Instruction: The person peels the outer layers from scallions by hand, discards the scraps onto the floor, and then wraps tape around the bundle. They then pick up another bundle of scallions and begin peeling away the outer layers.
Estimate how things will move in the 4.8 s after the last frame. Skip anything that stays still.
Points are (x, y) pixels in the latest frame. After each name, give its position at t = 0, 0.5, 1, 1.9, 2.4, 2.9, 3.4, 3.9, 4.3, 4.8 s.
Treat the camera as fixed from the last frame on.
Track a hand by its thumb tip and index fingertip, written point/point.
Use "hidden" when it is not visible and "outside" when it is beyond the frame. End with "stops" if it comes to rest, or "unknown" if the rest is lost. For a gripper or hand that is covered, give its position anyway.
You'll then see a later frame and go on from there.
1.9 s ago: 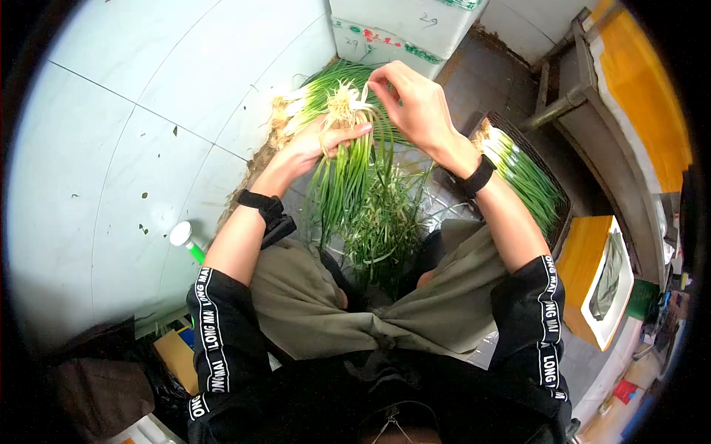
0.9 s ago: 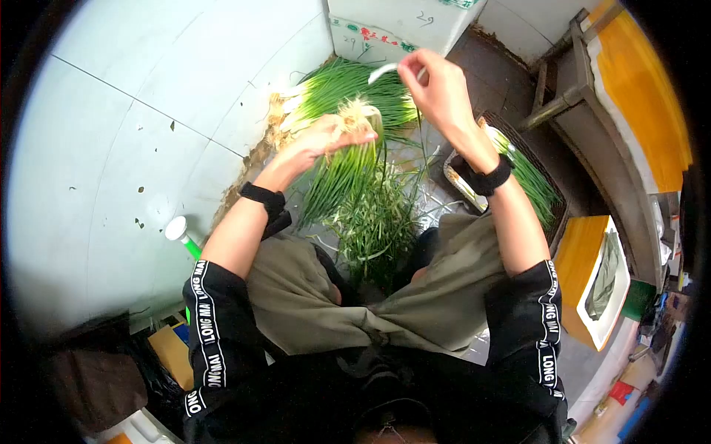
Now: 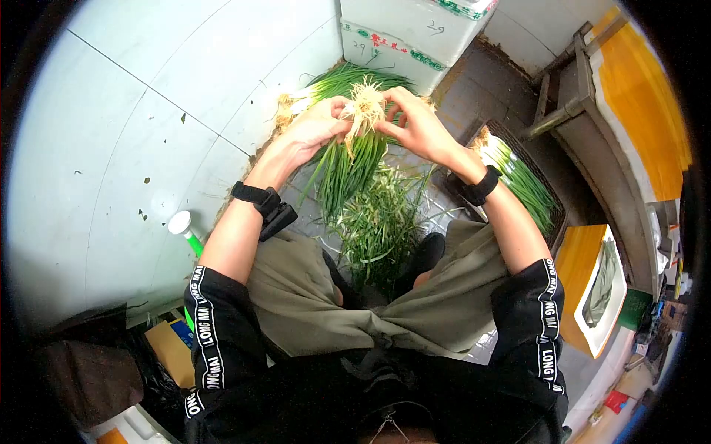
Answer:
bundle of scallions: (358, 142) (381, 125) (383, 136) (365, 124) (356, 121) (353, 120) (337, 114) (348, 116) (344, 118) (346, 123)
left hand: (357, 124)/(364, 107) (363, 112)/(381, 87) (380, 112)/(376, 83) (366, 94)/(362, 83) (359, 89)/(356, 78) (352, 82)/(357, 76) (326, 73)/(333, 65) (337, 76)/(345, 66) (336, 76)/(346, 68) (339, 80)/(346, 74)
right hand: (374, 124)/(380, 101) (400, 82)/(397, 72) (399, 81)/(384, 70) (380, 100)/(388, 96) (376, 122)/(375, 111) (370, 134)/(371, 125) (390, 164)/(392, 155) (406, 137)/(407, 132) (417, 138)/(412, 132) (409, 143)/(409, 138)

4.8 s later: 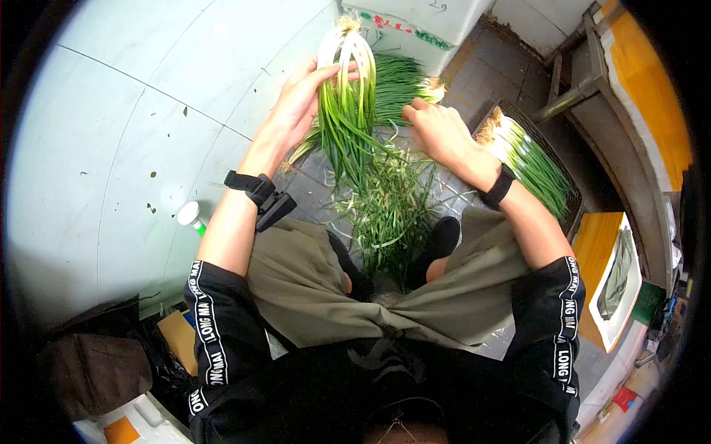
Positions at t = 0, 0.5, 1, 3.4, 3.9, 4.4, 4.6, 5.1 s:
bundle of scallions: (347, 104) (350, 101) (349, 105) (302, 129) (305, 125) (339, 118) (343, 111) (349, 102)
left hand: (336, 61)/(344, 55) (345, 58)/(348, 55) (343, 63)/(346, 59) (286, 73)/(297, 60) (286, 74)/(298, 60) (307, 70)/(325, 59) (317, 65)/(330, 56) (336, 60)/(349, 44)
right hand: (415, 124)/(415, 118) (356, 127)/(361, 115) (370, 125)/(372, 120) (412, 182)/(407, 174) (409, 168)/(404, 155) (361, 130)/(355, 120) (358, 122)/(363, 113) (359, 109)/(372, 103)

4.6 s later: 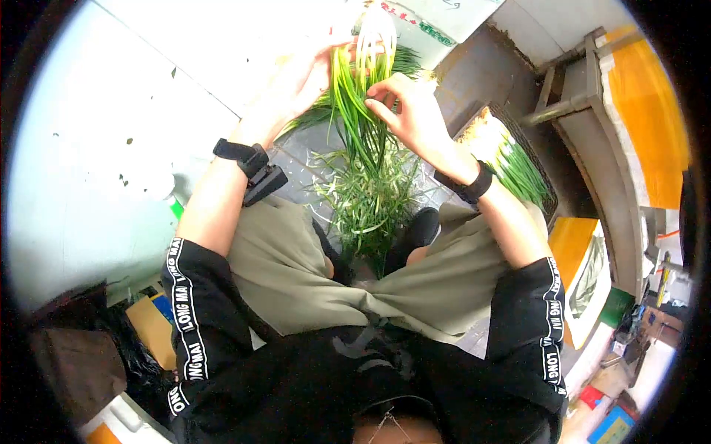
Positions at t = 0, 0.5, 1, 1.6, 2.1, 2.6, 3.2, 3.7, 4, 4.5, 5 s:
bundle of scallions: (358, 87) (368, 78) (358, 87) (371, 99) (374, 99) (370, 102) (367, 112) (347, 88) (343, 90) (352, 88) (351, 91)
left hand: (341, 38)/(353, 32) (365, 36)/(376, 24) (367, 48)/(373, 38) (378, 64)/(385, 58) (383, 69)/(392, 62) (387, 81)/(390, 72) (380, 89)/(385, 83) (352, 47)/(355, 34) (346, 46)/(357, 43) (357, 43)/(375, 43) (361, 41)/(375, 33)
right hand: (370, 100)/(376, 92) (375, 87)/(387, 84) (380, 77)/(389, 73) (456, 18)/(449, 18) (436, 35)/(439, 31) (421, 57)/(427, 52) (476, 31)/(482, 32) (428, 121)/(429, 105) (401, 140)/(396, 131) (372, 120)/(366, 100) (362, 127)/(365, 123)

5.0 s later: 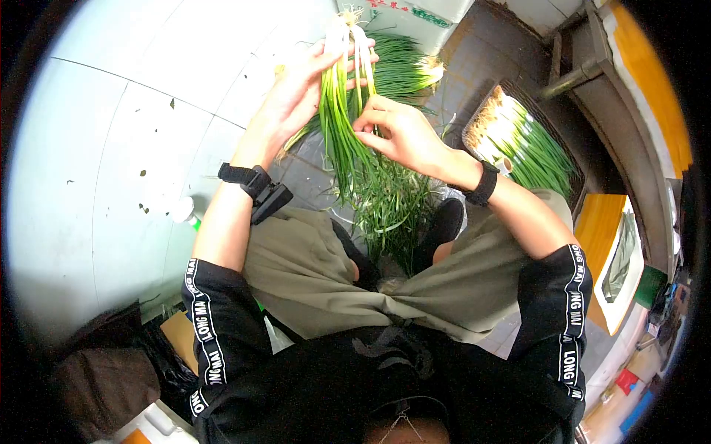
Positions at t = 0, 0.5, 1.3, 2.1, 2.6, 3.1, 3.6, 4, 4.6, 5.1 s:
bundle of scallions: (342, 98) (343, 98) (348, 97) (357, 99) (355, 103) (352, 105) (353, 110) (355, 112) (358, 115) (360, 116)
left hand: (340, 46)/(356, 33) (334, 46)/(355, 38) (342, 50)/(355, 39) (342, 57)/(348, 42) (350, 62)/(358, 46) (349, 66)/(360, 46) (366, 80)/(367, 52) (366, 79)/(365, 51) (369, 91)/(363, 48) (370, 91)/(366, 53)
right hand: (360, 132)/(363, 127) (378, 75)/(383, 67) (372, 123)/(381, 103) (392, 91)/(396, 80) (379, 98)/(363, 94) (378, 117)/(378, 121) (371, 110)/(367, 96) (381, 104)/(372, 83) (380, 107)/(376, 69) (380, 113)/(376, 77)

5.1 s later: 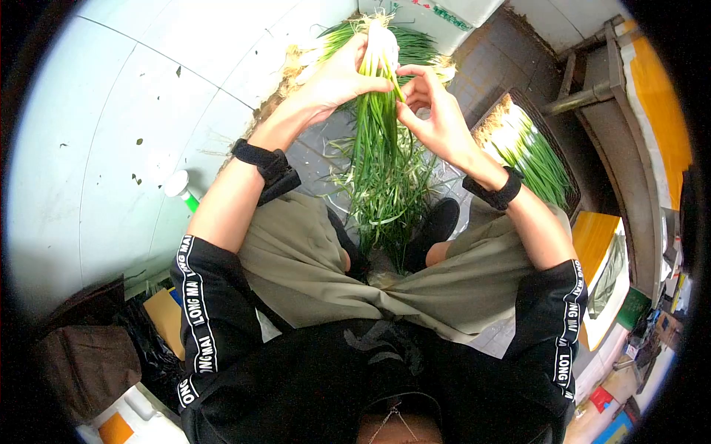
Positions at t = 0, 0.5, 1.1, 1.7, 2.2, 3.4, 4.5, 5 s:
bundle of scallions: (378, 105) (375, 105) (376, 106) (356, 95) (328, 106) (292, 122) (309, 123) (320, 123)
left hand: (391, 82)/(391, 43) (391, 84)/(388, 44) (390, 86)/(386, 46) (367, 64)/(363, 34) (323, 70)/(321, 25) (280, 85)/(289, 41) (297, 85)/(290, 38) (315, 87)/(317, 37)
right hand: (398, 105)/(399, 69) (397, 99)/(402, 64) (398, 104)/(400, 68) (408, 129)/(407, 97) (437, 140)/(428, 121) (421, 155)/(423, 141) (419, 153)/(416, 148) (416, 135)/(410, 134)

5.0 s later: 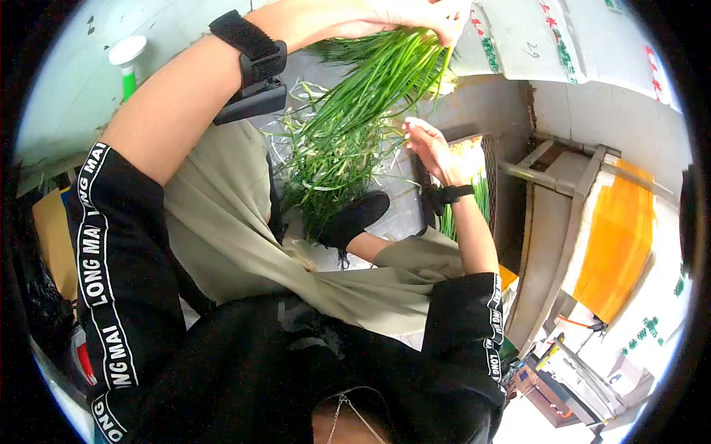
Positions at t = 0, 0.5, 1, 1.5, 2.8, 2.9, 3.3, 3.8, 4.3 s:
bundle of scallions: (394, 67) (395, 72) (392, 71) (396, 72) (473, 86) (475, 85) (473, 83) (473, 83) (447, 62)
left hand: (450, 46)/(454, 4) (451, 49)/(458, 10) (424, 29)/outside (440, 40)/(446, 11) (502, 42)/(507, 39) (503, 44)/(508, 40) (497, 47)/(500, 47) (500, 46)/(503, 47) (470, 11)/(472, 10)
right hand: (414, 123)/(406, 118) (426, 127)/(411, 120) (376, 155)/(367, 145) (391, 149)/(388, 143) (478, 97)/(500, 89) (481, 100)/(502, 89) (484, 100)/(500, 95) (495, 95)/(504, 94) (459, 118)/(462, 114)

